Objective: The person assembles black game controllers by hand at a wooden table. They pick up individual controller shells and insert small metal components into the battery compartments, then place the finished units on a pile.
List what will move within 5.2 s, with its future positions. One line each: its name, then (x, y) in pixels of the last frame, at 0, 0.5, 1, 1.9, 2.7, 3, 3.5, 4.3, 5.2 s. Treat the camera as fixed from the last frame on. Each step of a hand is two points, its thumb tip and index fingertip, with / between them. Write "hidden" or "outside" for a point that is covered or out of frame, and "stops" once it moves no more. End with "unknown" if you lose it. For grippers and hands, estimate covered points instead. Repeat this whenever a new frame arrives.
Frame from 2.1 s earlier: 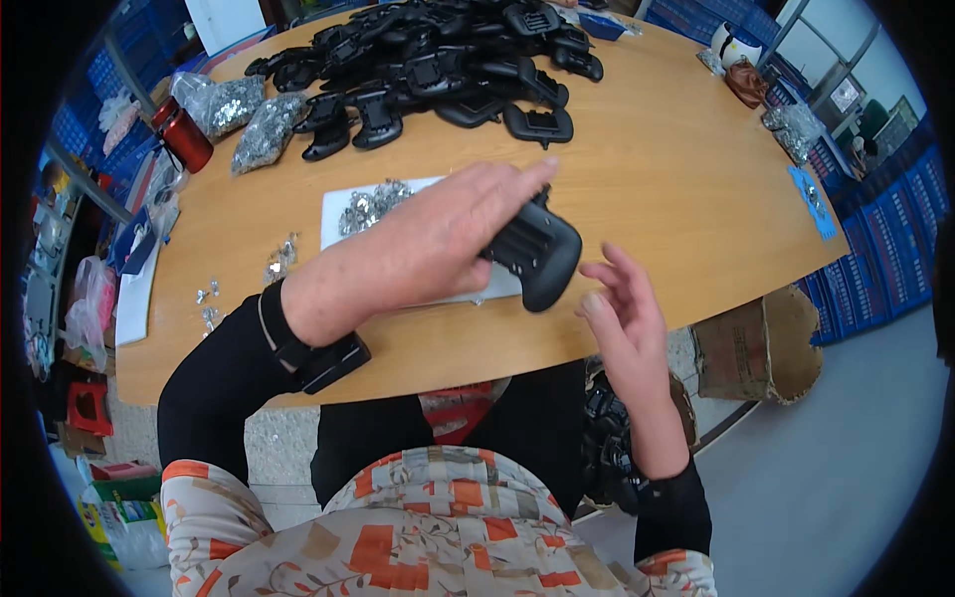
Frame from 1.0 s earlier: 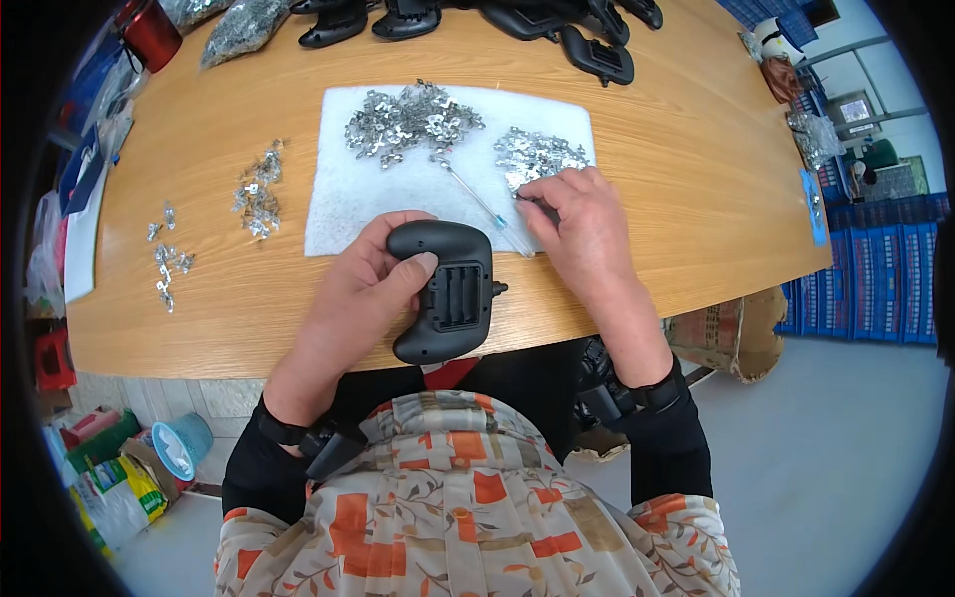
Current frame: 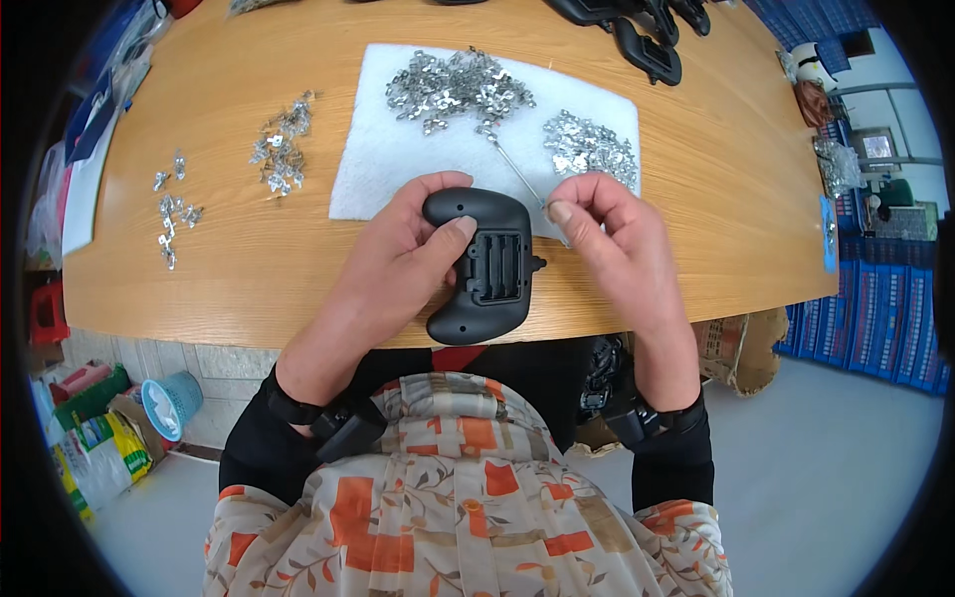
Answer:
black game controller shell: (485, 266) (484, 262) (483, 260) (489, 256) (489, 285) (482, 290) (419, 301) (450, 268) (356, 272)
small metal battery contact: (546, 206) (513, 227) (510, 223) hidden hidden hidden hidden hidden hidden
left hand: (465, 225)/(466, 191) (465, 215)/(469, 188) (464, 209)/(469, 187) (454, 211)/(464, 178) (466, 264)/(470, 208) (456, 254)/(470, 210) (424, 218)/(469, 225) (397, 244)/(384, 177) (344, 233)/(337, 200)
right hand: (559, 210)/(558, 210) (524, 232)/(530, 224) (538, 247)/(528, 221) (534, 264)/(553, 206) (494, 311)/(498, 263) (511, 305)/(501, 254) (453, 250)/(448, 239) (475, 313)/(470, 261) (452, 151)/(451, 137)

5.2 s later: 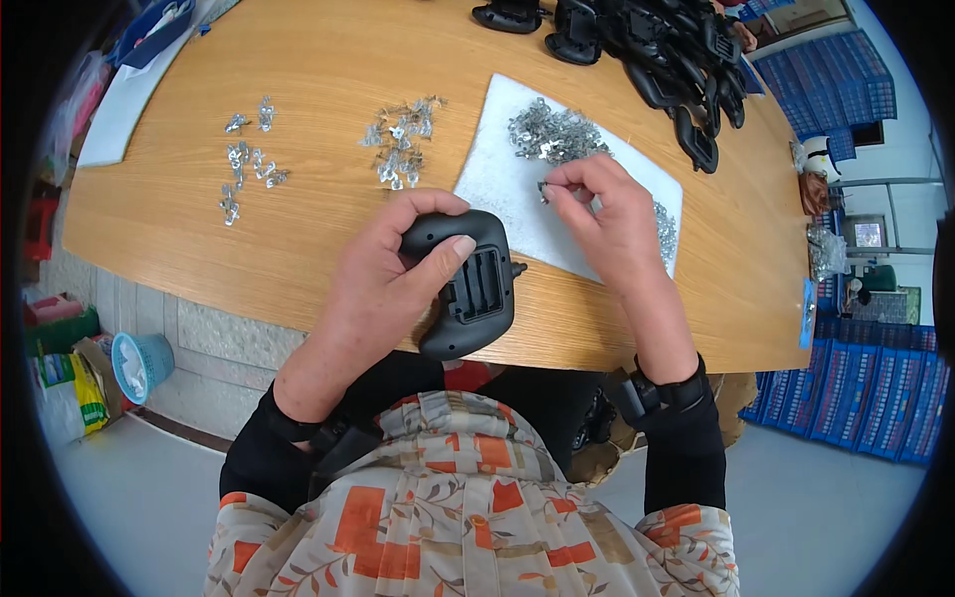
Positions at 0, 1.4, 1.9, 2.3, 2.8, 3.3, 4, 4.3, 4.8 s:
black game controller shell: (467, 282) (497, 292) (504, 297) (503, 289) (516, 286) (504, 278) (502, 332) (502, 327) (496, 310)
metal spring battery contact: (543, 191) (551, 204) (556, 200) (560, 202) (568, 208) (570, 206) (559, 250) (552, 235) (541, 265)
left hand: (468, 244)/(459, 210) (529, 211)/(514, 215) (547, 216)/(530, 211) (539, 208)/(529, 191) (557, 215)/(546, 206) (520, 196)/(528, 192) (549, 267)/(540, 273) (544, 250)/(535, 260) (519, 231)/(527, 232)
right hand: (554, 196)/(556, 184) (559, 228)/(571, 228) (562, 224)/(575, 228) (574, 211)/(570, 221) (583, 210)/(578, 218) (579, 218)/(576, 228) (582, 253)/(575, 248) (574, 250)/(565, 243) (556, 279)/(556, 274)

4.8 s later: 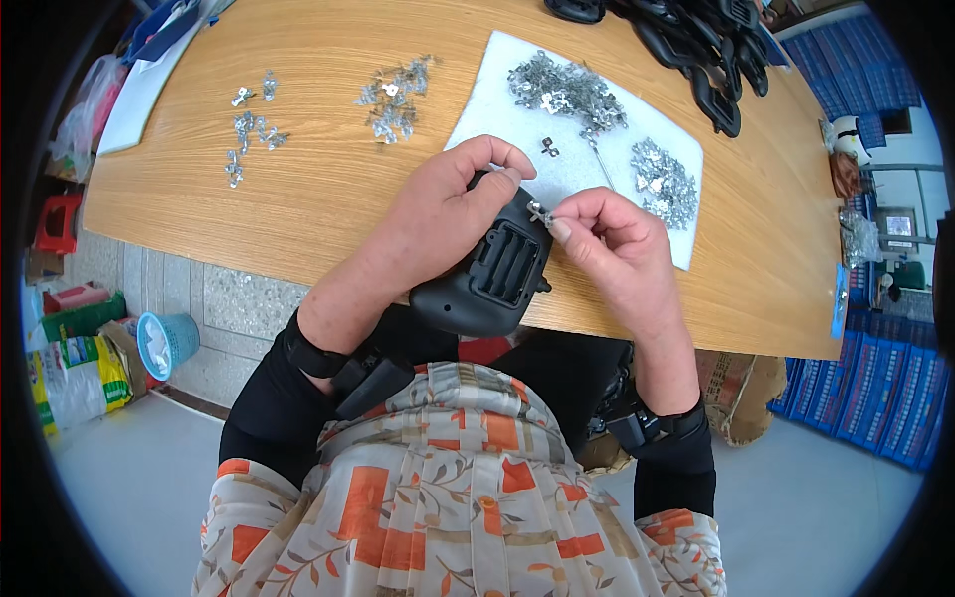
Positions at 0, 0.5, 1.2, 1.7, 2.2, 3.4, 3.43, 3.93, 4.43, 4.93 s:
black game controller shell: (492, 263) (493, 260) (501, 257) (513, 264) (518, 268) (536, 286) (535, 286) (532, 270) (454, 251) (522, 212)
metal spring battery contact: (539, 213) (531, 232) hidden hidden hidden hidden hidden hidden hidden hidden
left hand: (514, 179)/(525, 182) (512, 180)/(519, 179) (506, 230)/(521, 146) (510, 249)/(521, 188) (503, 246)/(529, 190) (515, 263)/(548, 201) (517, 263)/(549, 202) (504, 223)/(537, 198) (508, 209)/(534, 179) (477, 173)/(512, 147)
right hand: (555, 228)/(555, 224) (540, 238)/(547, 234) (564, 227)/(565, 210) (561, 226)/(550, 220) (565, 225)/(557, 225) (574, 224)/(564, 227) (573, 225)/(563, 227) (600, 196)/(564, 193) (506, 214)/(494, 217) (520, 297)/(548, 217)

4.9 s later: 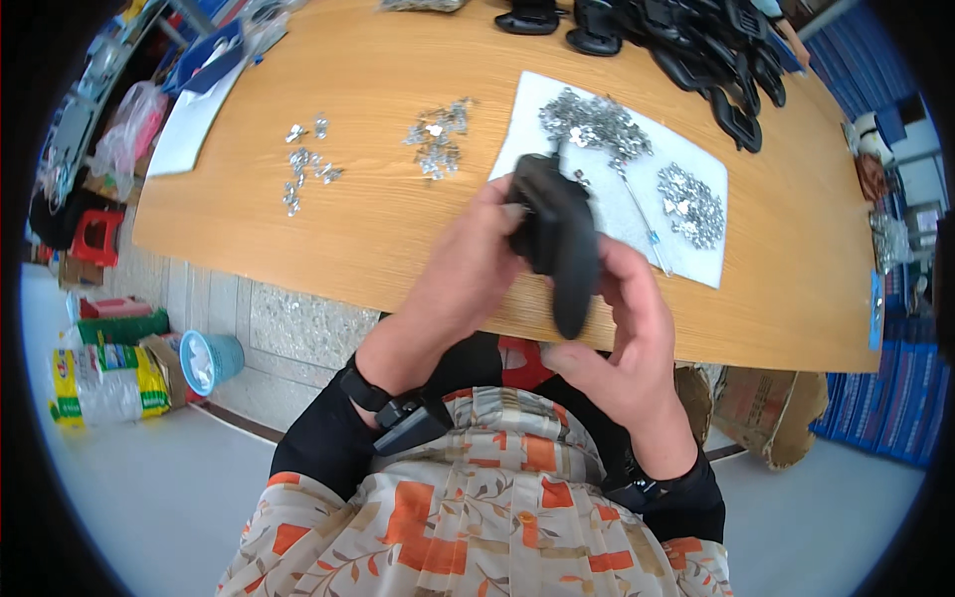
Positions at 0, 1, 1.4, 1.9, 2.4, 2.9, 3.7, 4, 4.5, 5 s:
black game controller shell: (555, 239) (444, 293) (450, 273) (477, 278) (481, 280) (517, 297) (488, 279) (479, 274) (549, 243) (398, 290)
small metal battery contact: hidden (433, 175) (487, 225) (494, 250) hidden hidden hidden hidden hidden hidden
left hand: (514, 205)/(544, 180) (438, 253)/(449, 228) (431, 232)/(449, 200) (456, 237)/(464, 206) (448, 233)/(470, 198) (502, 281)/(514, 219) (520, 277)/(538, 249) (516, 279)/(536, 267) (517, 222)/(523, 184) (382, 267)/(381, 210)
right hand: (554, 313)/(576, 241) (449, 179)/(446, 173) (506, 226)/(509, 218) (510, 243)/(519, 242) (527, 217)/(525, 220) (546, 243)/(543, 247) (521, 246)/(517, 248) (530, 242)/(521, 254) (579, 292)/(577, 240) (451, 184)/(445, 168)

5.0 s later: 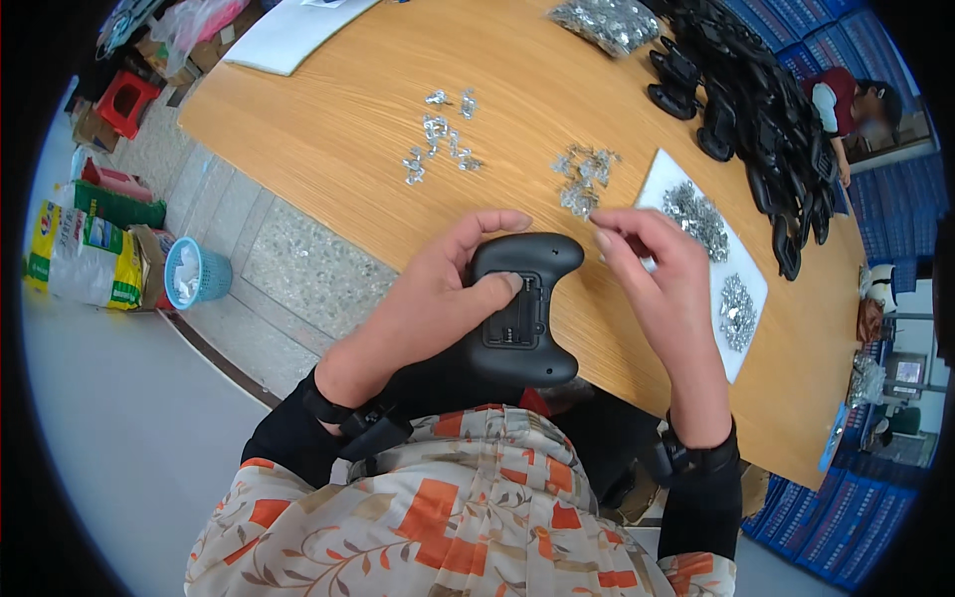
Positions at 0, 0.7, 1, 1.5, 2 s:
small metal spring contact: (467, 101) (476, 105) (521, 118) (550, 235) (585, 220)
left hand: (513, 282)/(524, 225) (520, 277)/(538, 230) (518, 265)/(536, 238) (533, 233)/(542, 245) (546, 247)/(552, 249)
right hand: (609, 237)/(604, 218) (489, 91)/(487, 82) (533, 117)/(532, 110) (565, 228)/(555, 218) (598, 234)/(596, 225)

